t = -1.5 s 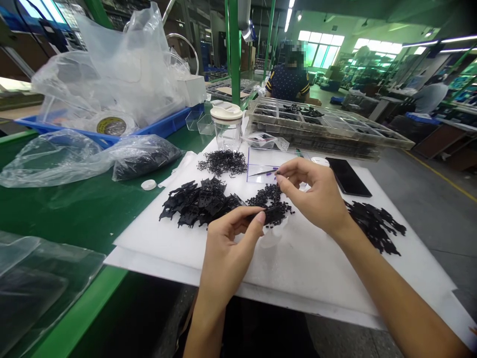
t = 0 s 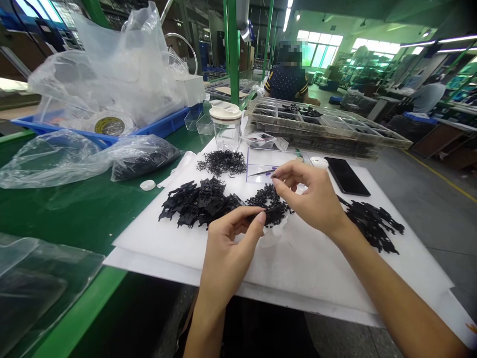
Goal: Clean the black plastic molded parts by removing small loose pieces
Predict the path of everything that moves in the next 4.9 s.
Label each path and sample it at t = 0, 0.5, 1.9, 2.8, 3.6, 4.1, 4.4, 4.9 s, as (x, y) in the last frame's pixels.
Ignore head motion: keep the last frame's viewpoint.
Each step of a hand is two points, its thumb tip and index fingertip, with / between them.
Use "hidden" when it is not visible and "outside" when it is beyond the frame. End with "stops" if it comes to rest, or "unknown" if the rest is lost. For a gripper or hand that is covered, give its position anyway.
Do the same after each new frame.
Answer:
right hand: (276, 183)/(273, 181) (275, 186)/(272, 185) (274, 187)/(271, 187) (274, 189)/(271, 190) stops

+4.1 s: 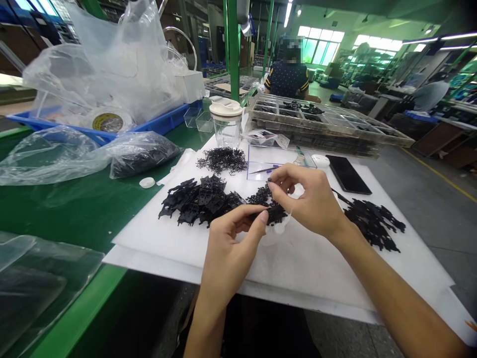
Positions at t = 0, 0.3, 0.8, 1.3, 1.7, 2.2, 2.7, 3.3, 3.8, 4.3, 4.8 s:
black plastic molded part: (265, 211) (264, 211) (264, 210) (265, 211) (265, 210) (264, 210) (264, 209) (264, 210) (263, 208) (261, 205) (260, 199)
thin metal pick with black head: (269, 187) (269, 187) (269, 188) (268, 188) (269, 187) (272, 185) (276, 182) (277, 183) (282, 181) (286, 177) (293, 171)
left hand: (269, 213)/(272, 209) (268, 212)/(272, 209) (268, 213)/(271, 208) (267, 213)/(272, 207) (268, 213)/(273, 208) (266, 213)/(271, 209) (266, 212)/(270, 211) (268, 212)/(271, 211) (264, 209)/(268, 210) (259, 206)/(261, 204) (255, 203)/(257, 201)
right hand: (274, 188)/(272, 191) (274, 188)/(272, 191) (274, 189)/(272, 191) (273, 188)/(272, 190) (274, 188)/(272, 191) (277, 184)/(275, 186) (280, 179)/(279, 182) (281, 178)/(280, 181) (283, 173)/(284, 176) (290, 162)/(290, 168) (305, 153)/(305, 157)

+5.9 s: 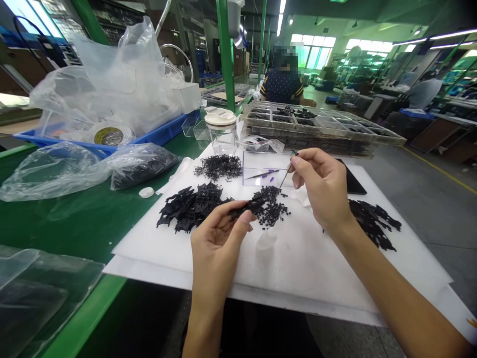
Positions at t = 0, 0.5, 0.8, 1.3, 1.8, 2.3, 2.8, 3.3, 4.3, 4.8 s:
thin metal pick with black head: (286, 173) (285, 174) (284, 174) (281, 178) (280, 182) (285, 194) (286, 198) (295, 164) (306, 155) (305, 174)
left hand: (249, 209)/(248, 205) (242, 207)/(252, 221) (242, 208)/(253, 226) (243, 208)/(252, 232) (240, 207)/(250, 218) (237, 206)/(242, 198) (236, 207)/(241, 198) (237, 207)/(243, 201) (238, 207)/(244, 201) (237, 207)/(241, 198)
right hand: (292, 158)/(292, 162) (292, 159)/(291, 163) (288, 162)/(288, 166) (282, 165)/(284, 169) (279, 168)/(283, 172) (276, 174)/(280, 176) (274, 176)/(278, 177) (310, 148)/(311, 152) (318, 146)/(320, 148) (311, 152)/(310, 147)

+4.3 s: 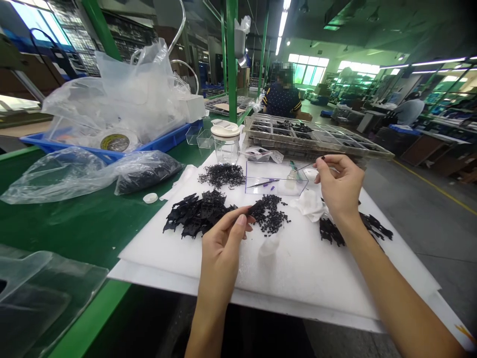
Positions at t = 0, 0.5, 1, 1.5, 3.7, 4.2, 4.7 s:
black plastic molded part: (251, 211) (249, 210) (237, 205) (212, 208) hidden hidden hidden
thin metal pick with black head: (306, 168) (305, 185) hidden hidden hidden hidden hidden
left hand: (244, 215)/(250, 209) (243, 215)/(247, 206) (229, 211)/(244, 214) (207, 211)/(219, 208) unknown
right hand: (317, 160)/(318, 162) (310, 165)/(309, 160) (277, 166)/(271, 160) (227, 175)/(228, 171) (218, 160)/(222, 160) (218, 159)/(222, 160) (225, 154)/(221, 149)

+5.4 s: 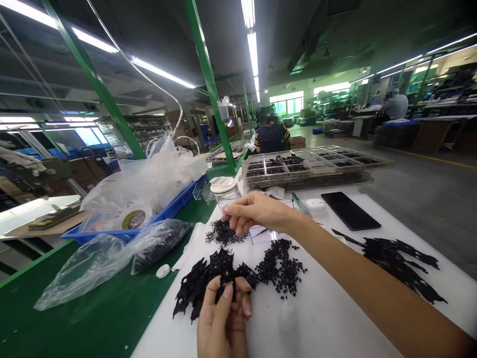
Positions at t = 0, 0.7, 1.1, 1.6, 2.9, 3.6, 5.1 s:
black plastic molded part: (228, 285) (228, 279) (232, 281) (239, 272) (241, 268) (256, 274) (245, 275)
tiny black plastic piece: (223, 214) (221, 218) (233, 242) (259, 239) (250, 255) (251, 257) hidden
left hand: (237, 281)/(226, 286) (234, 282)/(238, 288) (226, 285)/(245, 290) (235, 276)/(248, 264) (237, 273)/(240, 261) (257, 277)/(263, 263) (256, 281)/(244, 267)
right hand: (217, 213)/(224, 225) (224, 220)/(219, 222) (235, 243)/(233, 246) (260, 242)/(258, 237) (251, 261)/(248, 252) (254, 261)/(248, 256) (250, 277)/(241, 273)

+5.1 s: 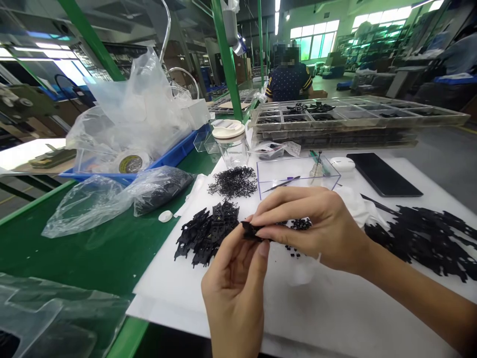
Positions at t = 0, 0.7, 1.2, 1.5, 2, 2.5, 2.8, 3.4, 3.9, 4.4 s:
black plastic molded part: (252, 232) (251, 231) (253, 232) (251, 233) (253, 235) (249, 238) (249, 240) (250, 242) (253, 238) (261, 238)
left hand: (264, 238)/(250, 222) (265, 238)/(250, 222) (265, 241)/(251, 224) (265, 241)/(250, 224) (265, 242)/(253, 224) (262, 243)/(249, 228) (263, 245)/(248, 229) (264, 246)/(251, 232) (264, 245)/(254, 230) (260, 245)/(260, 226)
right hand: (259, 235)/(248, 230) (258, 235)/(250, 227) (258, 235)/(250, 228) (257, 236)/(246, 228) (257, 237)/(248, 231) (257, 244)/(243, 240) (257, 244)/(240, 242) (257, 246)/(242, 242) (255, 244)/(248, 227) (255, 251)/(245, 237)

